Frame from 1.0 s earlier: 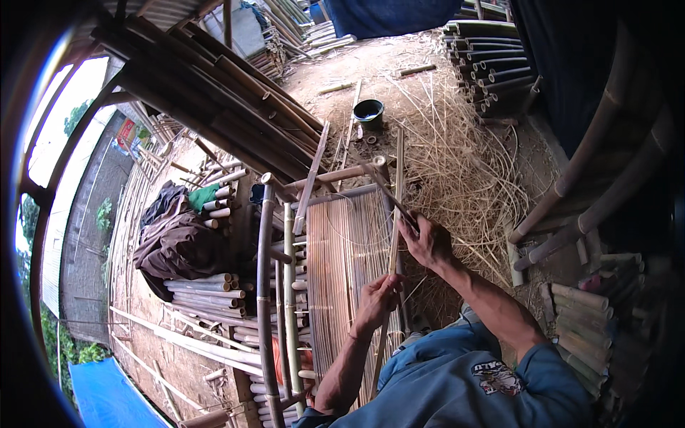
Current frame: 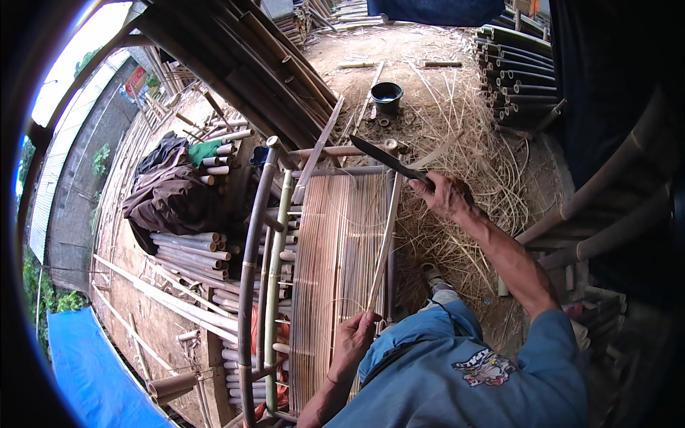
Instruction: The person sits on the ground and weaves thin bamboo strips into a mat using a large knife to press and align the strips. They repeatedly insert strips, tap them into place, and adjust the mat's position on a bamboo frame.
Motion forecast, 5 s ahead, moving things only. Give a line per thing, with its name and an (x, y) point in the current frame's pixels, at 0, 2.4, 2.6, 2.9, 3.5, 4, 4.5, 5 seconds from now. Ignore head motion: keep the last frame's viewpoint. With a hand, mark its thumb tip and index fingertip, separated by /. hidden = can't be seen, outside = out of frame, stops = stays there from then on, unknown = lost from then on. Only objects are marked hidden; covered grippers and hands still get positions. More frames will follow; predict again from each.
large knife with wooden handle: (407, 172) (382, 205) (357, 177) (369, 197) (375, 259) (376, 340) (391, 277) (388, 266)
long thin bamboo strip: (383, 255) hidden (187, 175) (332, 269) (364, 308) (369, 299) (381, 295) (386, 282)
right hand: (411, 188)/(427, 192) (382, 217)/(381, 224) (357, 180)/(339, 200) (351, 195)/(348, 204) (367, 258)/(376, 265) (378, 349)/(389, 332) (394, 282)/(410, 279) (392, 270)/(403, 263)

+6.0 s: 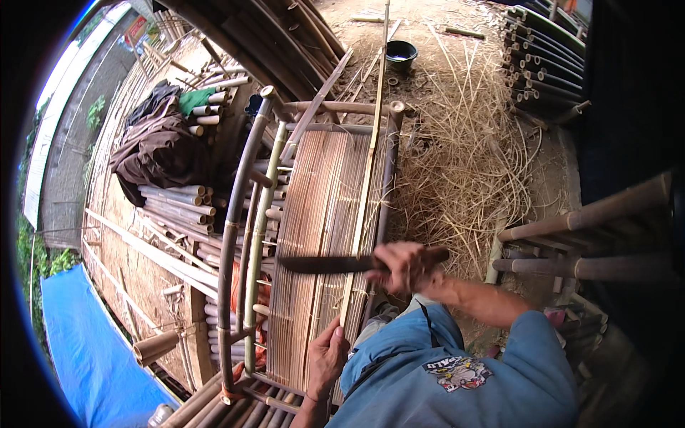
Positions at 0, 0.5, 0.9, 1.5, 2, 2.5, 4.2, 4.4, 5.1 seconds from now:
large knife with wooden handle: (364, 263) (418, 157) (499, 132) (447, 178) (374, 165) (355, 256) (480, 93) (527, 55) (426, 238)
long thin bamboo strip: (364, 203) (381, 232) (404, 280) (362, 298) (343, 285) (338, 284) (394, 221) (416, 203) (425, 206)
left hand: (341, 328)/(343, 316) (312, 396)/(315, 385) (294, 410)/(294, 402) (300, 406)/(297, 400) (328, 345)/(338, 334) (329, 335)/(337, 335) (300, 387)/(297, 395) (306, 394)/(304, 391) (420, 258)/(421, 249)
right hand: (367, 278)/(385, 259) (421, 181)/(432, 167) (502, 114)/(478, 135) (435, 161)/(428, 174) (378, 197)/(403, 197) (352, 275)/(380, 263) (488, 113)/(498, 118) (528, 64)/(536, 73) (440, 249)/(449, 230)

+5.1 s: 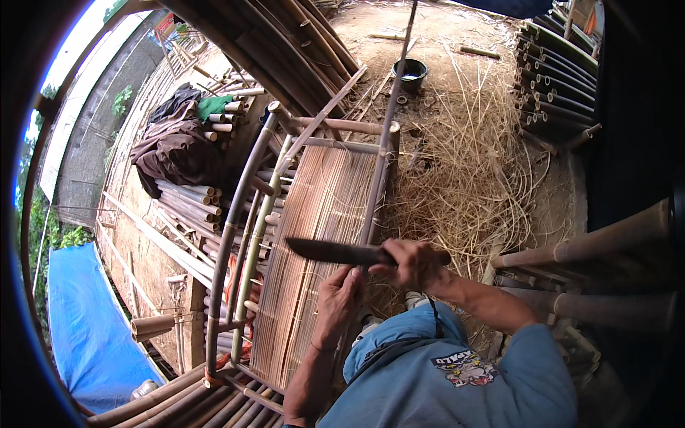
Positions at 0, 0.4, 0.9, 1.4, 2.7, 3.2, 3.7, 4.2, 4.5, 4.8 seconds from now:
large knife with wooden handle: (366, 255) (353, 258) (352, 266) (410, 160) (388, 140) (433, 102) (520, 106) (376, 228) (393, 212) (422, 169)
long thin bamboo strip: (367, 225) (352, 236) (359, 230) (380, 229) (361, 223) (371, 228) (388, 238) (363, 254) (365, 253) (369, 263)
left hand: (355, 272)/(362, 265) (346, 284)/(349, 271) (341, 313)/(343, 298) (336, 347)/(340, 333) (350, 254)/(362, 246) (324, 335)/(331, 322) (303, 366)/(313, 358) (355, 250)/(358, 259) (364, 271)/(362, 260) (361, 292)/(361, 274)
right hand: (375, 266)/(394, 250) (359, 271)/(378, 255) (363, 261)/(381, 247) (414, 177)/(427, 180) (392, 167)/(409, 166) (445, 115)/(460, 123) (502, 81)/(508, 104) (380, 231)/(402, 217) (405, 206)/(420, 204) (428, 176)/(444, 178)

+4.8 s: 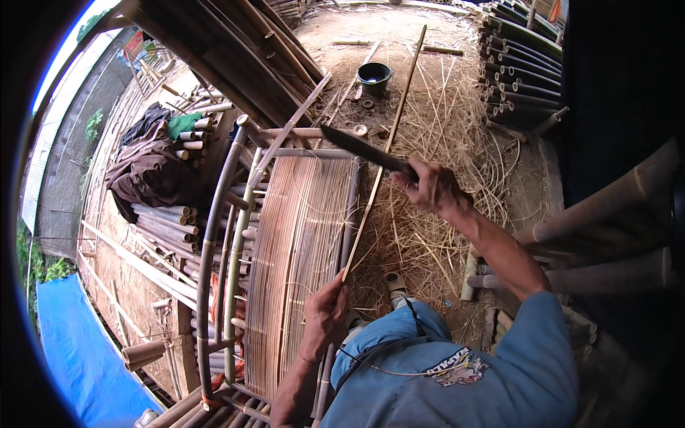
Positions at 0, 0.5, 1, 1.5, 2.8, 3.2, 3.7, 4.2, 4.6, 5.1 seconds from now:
large knife with wooden handle: (394, 165) (461, 102) (517, 105) (435, 151) (367, 232) (433, 134) (403, 160) (402, 164) (389, 208) (398, 221)
long thin bamboo strip: (350, 262) (381, 240) (389, 242) (391, 251) (347, 263) (370, 271) (364, 274) (364, 262) (366, 261) (371, 264)
left hand: (346, 291)/(344, 274) (323, 346)/(325, 330) (338, 349)/(344, 341) (356, 310)/(383, 312) (344, 280)/(353, 278) (345, 328)/(352, 321) (363, 284)/(374, 278) (364, 267)/(372, 270) (369, 270)/(376, 274) (372, 277)/(372, 272)
right hand: (400, 171)/(416, 172) (464, 118)/(473, 131) (510, 100)/(510, 118) (414, 153)/(417, 171) (373, 241)/(391, 229) (434, 153)/(446, 166) (391, 164)/(396, 181) (402, 182)/(418, 188) (395, 210)/(407, 202) (400, 226)/(415, 216)

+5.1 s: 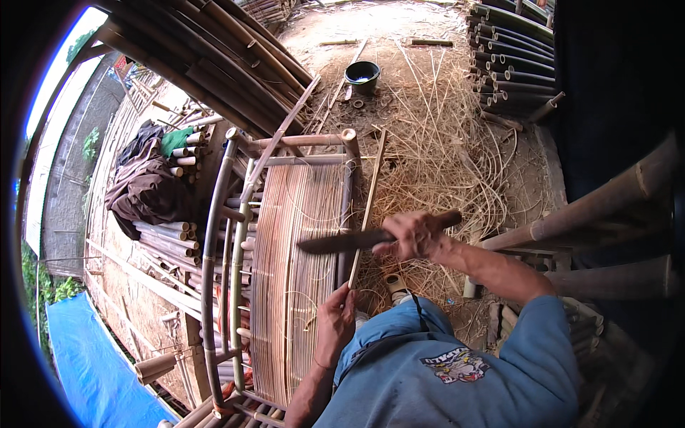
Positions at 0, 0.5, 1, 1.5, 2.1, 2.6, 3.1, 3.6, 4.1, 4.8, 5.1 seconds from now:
large knife with wooden handle: (377, 235) (407, 172) (345, 244) (366, 192) (270, 141) (299, 279) (222, 305) (244, 236) (249, 217) (247, 212) (265, 241)
long thin bamboo strip: (352, 280) (366, 298) (324, 311) (281, 342) (258, 292) (226, 340) (204, 375) (216, 338) (214, 314) (215, 317) (241, 318)
left hand: (354, 293)/(355, 287) (364, 325)/(364, 319) (320, 333)/(335, 328) (275, 360)/(293, 353) (255, 309)/(258, 306) unknown
right hand: (377, 241)/(395, 228) (415, 174)/(428, 181) (347, 251)/(366, 242) (362, 193)/(363, 204) (274, 162)/(280, 172) (289, 288)/(301, 288) (209, 305)/(218, 311) (239, 236)/(244, 239) (245, 219)/(250, 221) (243, 211)/(249, 215) (269, 246)/(269, 242)

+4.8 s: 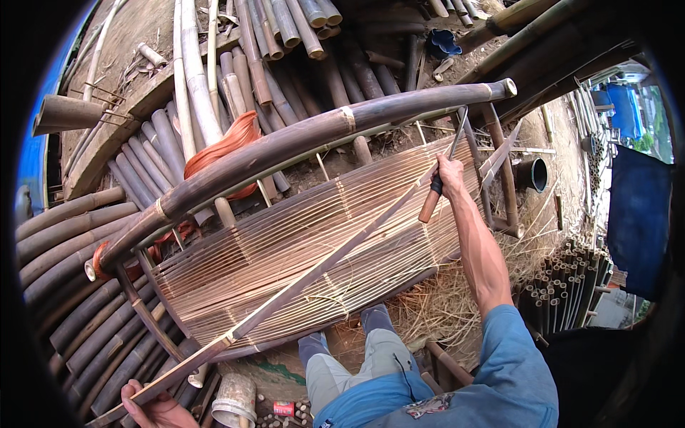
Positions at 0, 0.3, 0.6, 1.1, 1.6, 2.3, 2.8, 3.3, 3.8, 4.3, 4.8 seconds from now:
large knife with wooden handle: (445, 166) (409, 203) (364, 257) (356, 256) stops
long thin bamboo strip: (305, 280) (263, 222) (234, 223) (227, 228) (229, 231) (279, 203) (282, 201) (289, 198) (329, 180) (335, 180) (326, 185)
left hand: (131, 400)/(132, 373) (159, 275)/(163, 274) (189, 244)/(195, 250) (187, 244)/(170, 247) (192, 247)/(177, 249) (258, 211)/(258, 212) (264, 196)/(260, 196) (250, 184)/(254, 188) (300, 189)/(295, 195) stops
right hand: (438, 152)/(435, 164) (404, 211)/(406, 204) (373, 264)/(367, 244) (292, 198)/(293, 189) (299, 198)/(301, 192) (303, 192)/(306, 187) (298, 193)/(302, 191) (295, 194)/(299, 194) (406, 164)/(399, 142) (458, 135)/(458, 131) (432, 239)/(438, 245)

